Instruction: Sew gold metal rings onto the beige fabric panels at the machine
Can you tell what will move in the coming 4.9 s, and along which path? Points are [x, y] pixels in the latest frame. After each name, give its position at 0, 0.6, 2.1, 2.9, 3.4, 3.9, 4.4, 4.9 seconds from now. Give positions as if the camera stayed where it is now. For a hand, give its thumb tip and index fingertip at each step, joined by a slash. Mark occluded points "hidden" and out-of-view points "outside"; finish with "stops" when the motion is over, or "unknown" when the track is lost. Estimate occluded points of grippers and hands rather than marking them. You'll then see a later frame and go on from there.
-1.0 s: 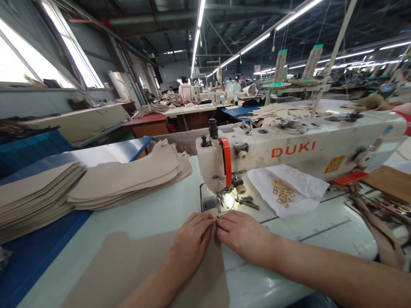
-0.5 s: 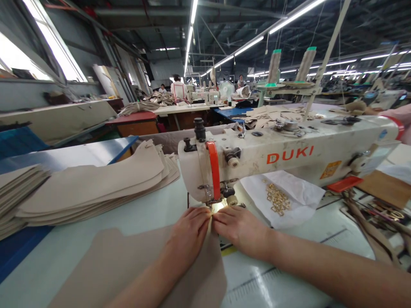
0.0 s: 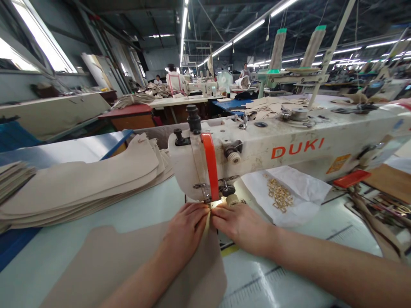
beige fabric panel: [146, 264] [141, 275] [145, 263] [141, 267] [141, 266] [141, 265] [142, 264] [131, 274]
left hand: [207, 214]/[213, 212] [206, 219]/[211, 213] [205, 218]/[210, 210] [206, 221]/[211, 212] [207, 222]/[211, 213] [207, 221]/[211, 213] [206, 220]/[210, 211] [200, 228]/[207, 218]
right hand: [216, 228]/[216, 227] [216, 239]/[215, 236] [230, 192]/[232, 200] [230, 192]/[236, 201] [227, 200]/[229, 211] [214, 232]/[215, 232] [214, 231]/[213, 230] [214, 235]/[212, 237]

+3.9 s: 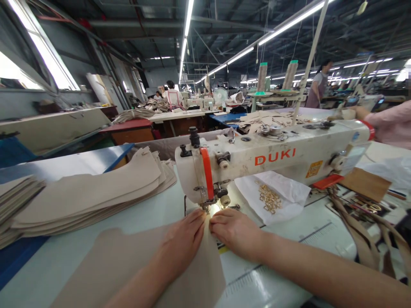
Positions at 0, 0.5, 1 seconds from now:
beige fabric panel: [146, 264] [147, 263] [138, 271]

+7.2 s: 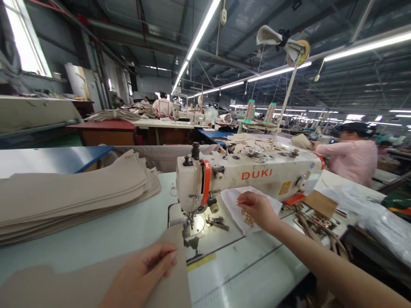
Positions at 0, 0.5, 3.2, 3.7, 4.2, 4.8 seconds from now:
beige fabric panel: [106, 287] outside stops
gold metal ring: [238, 203] [187, 255] hidden hidden [176, 249] [173, 248]
small beige fabric tab: hidden [182, 258] hidden hidden hidden [169, 252]
right hand: [240, 205]/[236, 205] [189, 259]/[189, 258] [187, 260]/[171, 270] [191, 256]/[179, 261] [187, 253]/[176, 252] [178, 254]/[172, 249]

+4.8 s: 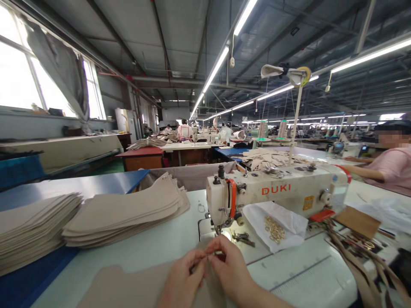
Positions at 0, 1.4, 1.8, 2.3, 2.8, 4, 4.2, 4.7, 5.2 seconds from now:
gold metal ring: [209, 255] [210, 261] [215, 256] [215, 267] [214, 264] [209, 274] [208, 269] stops
small beige fabric tab: [206, 258] [209, 263] [212, 260] [212, 269] [210, 267] [210, 274] [211, 266] stops
left hand: [206, 261]/[208, 269] [211, 259]/[209, 248] [212, 261]/[209, 269] [215, 264]/[211, 267] [214, 265]/[212, 267] [205, 279]/[207, 278] [206, 275]/[207, 274] [210, 271]/[209, 270] [209, 270]/[210, 273]
right hand: [213, 261]/[208, 256] [211, 265]/[211, 264] [216, 260]/[217, 257] [214, 267]/[217, 264] [213, 263]/[218, 263] [214, 281]/[217, 279] [217, 269]/[218, 277] stops

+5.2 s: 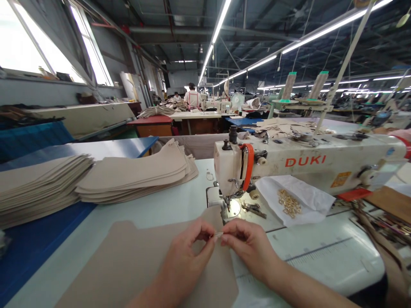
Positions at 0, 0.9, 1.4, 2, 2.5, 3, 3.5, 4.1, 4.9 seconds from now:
beige fabric panel: [154, 261] [154, 261] [158, 273] [155, 292] [160, 294] [165, 287] [166, 272] [174, 255] [172, 258]
small beige fabric tab: [218, 235] [220, 232] [222, 230] [217, 221] [219, 222] hidden hidden hidden hidden
left hand: [214, 238]/[215, 240] [217, 237]/[220, 242] [211, 231]/[216, 223] [212, 235]/[217, 228] [216, 226]/[219, 232] [216, 227]/[220, 232] [217, 226]/[219, 232] [219, 223]/[221, 229] [219, 224]/[222, 229]
right hand: [222, 239]/[223, 243] [226, 236]/[224, 243] [229, 233]/[228, 237] [220, 227]/[221, 231] [220, 225]/[223, 230] [238, 251]/[232, 250] [224, 253]/[224, 253] [224, 254]/[222, 253] [224, 243]/[223, 242]

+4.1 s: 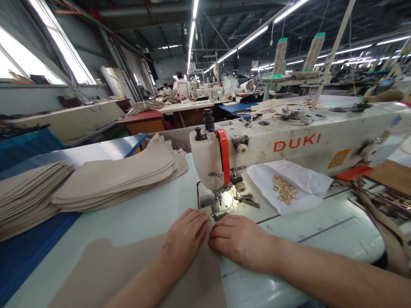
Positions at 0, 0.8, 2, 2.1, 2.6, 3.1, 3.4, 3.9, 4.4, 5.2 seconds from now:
beige fabric panel: [141, 272] [140, 275] [166, 241] [166, 240] [166, 237] [166, 243] [164, 251] [164, 246] [165, 243] [150, 262]
left hand: [206, 221]/[211, 226] [207, 222]/[212, 226] [218, 202]/[223, 205] [219, 201]/[223, 205] [217, 201]/[222, 203] [217, 203]/[222, 203] [216, 210]/[220, 203] [215, 212]/[222, 205] [217, 208]/[221, 202] [212, 216]/[216, 209]
right hand: [213, 252]/[213, 250] [213, 241]/[213, 239] [225, 218]/[224, 217] [225, 217]/[224, 217] [226, 215]/[224, 215] [225, 223]/[224, 221] [226, 228]/[222, 225] [225, 226]/[225, 225] [225, 222]/[226, 223] [223, 232]/[222, 232]

